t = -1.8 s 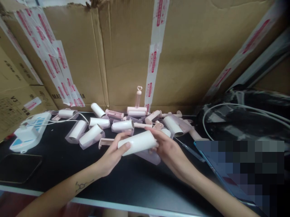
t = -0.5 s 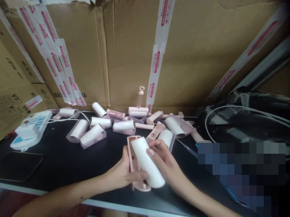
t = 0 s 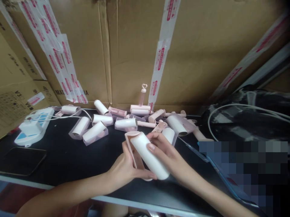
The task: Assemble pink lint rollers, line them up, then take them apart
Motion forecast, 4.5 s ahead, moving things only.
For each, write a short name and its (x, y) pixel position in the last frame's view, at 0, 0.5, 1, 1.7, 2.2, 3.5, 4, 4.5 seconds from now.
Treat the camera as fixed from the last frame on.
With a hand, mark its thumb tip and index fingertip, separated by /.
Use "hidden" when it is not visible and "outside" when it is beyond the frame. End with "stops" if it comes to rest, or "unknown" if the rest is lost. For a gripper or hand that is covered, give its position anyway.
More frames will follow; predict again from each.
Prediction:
white lint roll: (151, 157) (160, 163) (158, 162) (148, 154) (139, 161) (138, 164) (141, 189) (140, 189)
pink roller frame: (136, 157) (148, 170) (138, 156) (164, 159) (143, 165) (147, 160) (147, 179) (151, 185)
left hand: (155, 175)/(135, 144) (147, 166)/(143, 145) (139, 150)/(145, 149) (138, 150)/(147, 150) (149, 173)/(141, 145) (138, 171)/(134, 157) (134, 172)/(137, 172) (132, 171)/(135, 171)
right hand: (147, 144)/(147, 140) (156, 159)/(149, 150) (154, 169)/(147, 157) (163, 186)/(156, 140) (142, 156)/(137, 140) (151, 169)/(146, 156) (147, 210)/(156, 188) (148, 211)/(160, 189)

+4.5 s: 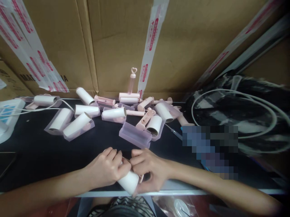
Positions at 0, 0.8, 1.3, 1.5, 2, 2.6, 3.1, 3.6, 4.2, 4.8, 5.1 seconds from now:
white lint roll: (127, 179) (115, 144) (113, 149) (117, 152) (136, 140) (139, 148) (130, 157) (124, 161) (111, 166) (128, 155) (127, 154)
pink roller frame: (138, 175) (126, 142) (124, 149) (128, 153) (146, 130) (141, 139) (134, 150) (126, 152) (111, 157) (128, 146) (128, 146)
clear purple roller cover: (135, 135) (135, 135) (135, 135) (135, 135) (138, 144) (141, 155) (133, 161) (126, 163) (112, 169) (128, 158) (128, 158)
left hand: (119, 162)/(123, 161) (129, 155)/(125, 144) (132, 151)/(127, 140) (133, 151)/(128, 138) (137, 156)/(133, 123) (130, 159)/(127, 135) (122, 167)/(121, 145) (114, 167)/(119, 140) (97, 168)/(113, 137) (117, 158)/(119, 129) (118, 159)/(120, 130)
right hand: (135, 201)/(146, 177) (153, 145)/(145, 134) (132, 153)/(130, 124) (136, 152)/(131, 120) (144, 139)/(137, 120) (142, 147)/(134, 131) (137, 157)/(126, 141) (128, 168)/(119, 144) (179, 102)/(174, 101) (148, 104)/(149, 102) (148, 105)/(148, 102)

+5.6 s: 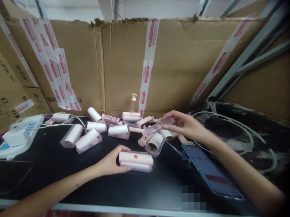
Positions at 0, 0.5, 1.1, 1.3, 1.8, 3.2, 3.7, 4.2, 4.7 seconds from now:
translucent pink handle tube: (159, 127) (141, 149) (139, 145) (140, 146) (142, 145) (141, 147) (140, 148) stops
pink heart-topped handle cap: hidden hidden hidden hidden hidden (143, 138) (140, 139) (137, 140) (143, 137)
left hand: (129, 170)/(129, 151) (130, 170)/(129, 150) (130, 169)/(128, 151) (130, 170)/(127, 151) (158, 148)/(149, 148) (149, 150)/(146, 149) (151, 151)/(153, 140) (149, 152)/(151, 144) (126, 173)/(130, 151)
right hand: (163, 126)/(162, 120) (145, 152)/(138, 146) (136, 150)/(135, 144) (135, 150)/(136, 145) (184, 125)/(179, 127) (145, 132)/(146, 133) (142, 136)/(143, 137) (140, 137)/(139, 136) (151, 163)/(146, 144)

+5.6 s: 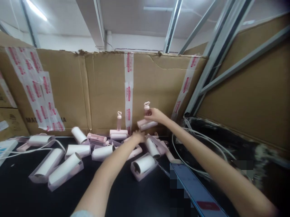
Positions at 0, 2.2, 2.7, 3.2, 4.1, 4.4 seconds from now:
white lint roll: (148, 125) (134, 136) stops
pink roller frame: (147, 121) (134, 132) stops
clear purple roller cover: (149, 128) (135, 139) stops
translucent pink handle tube: (147, 113) (136, 124) stops
pink heart-topped handle cap: (147, 105) (138, 116) stops
white lint roll: (144, 165) (144, 165) (131, 189) (120, 197) (110, 200) (110, 202)
clear purple roller cover: (145, 172) (145, 172) (129, 202) (105, 179) (101, 174) (101, 174)
round pink end cap: hidden hidden hidden hidden (108, 172) (108, 196)
round pink end cap: hidden hidden hidden (97, 182) (88, 182) (88, 182)
pink roller frame: hidden (137, 149) (125, 154) stops
left hand: (147, 139)/(144, 134) (136, 157)/(136, 142) (126, 215)/(121, 173) (99, 192)/(99, 162) outside/(113, 187) outside/(113, 186)
right hand: (143, 113)/(145, 114) (137, 129)/(136, 125) (132, 189)/(124, 175) (125, 184)/(127, 177) (109, 168)/(104, 162) (111, 190)/(104, 184)

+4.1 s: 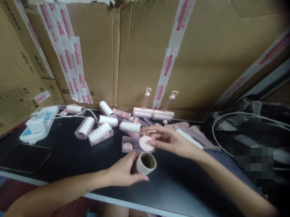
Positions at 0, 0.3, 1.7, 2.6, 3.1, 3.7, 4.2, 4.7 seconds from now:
white lint roll: (145, 164) (144, 165) (145, 166) (146, 165) (150, 167) (146, 164) (136, 160) (146, 161)
round pink end cap: (146, 143) (148, 161) (126, 164) (128, 164) hidden hidden hidden hidden
round pink end cap: (128, 146) (128, 146) (173, 162) (161, 166) (151, 161) (146, 156) (136, 145) (146, 142)
pink roller frame: (159, 140) (159, 140) (159, 140) (159, 140) (159, 140) (155, 140) (181, 143) (161, 157)
left hand: (148, 181)/(146, 155) (148, 181)/(145, 155) (136, 154)/(142, 152) (139, 154)/(143, 156) (141, 173)/(143, 150) (147, 176)/(148, 158) (143, 167)/(137, 144) (155, 168)/(145, 142)
right hand: (148, 140)/(140, 134) (150, 157)/(142, 151) (173, 151)/(167, 152) (165, 176)/(155, 156) (151, 176)/(144, 154) (165, 139)/(157, 134) (179, 138)/(171, 135) (160, 144)/(153, 147)

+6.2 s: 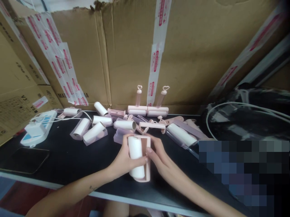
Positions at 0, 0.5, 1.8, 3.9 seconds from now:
white lint roll: (136, 158) (129, 169) (133, 140) (137, 160)
clear purple roller cover: (120, 137) (120, 137) hidden (137, 162)
round pink end cap: (134, 138) hidden (135, 121) hidden
pink roller frame: (147, 159) (138, 178) (143, 140) (138, 151)
left hand: (148, 158)/(135, 137) (145, 190)/(147, 152) (134, 138)/(133, 122) (128, 166)/(131, 141)
right hand: (150, 147)/(146, 134) (146, 160)/(139, 157) (135, 140)/(132, 124) (177, 146)/(187, 151)

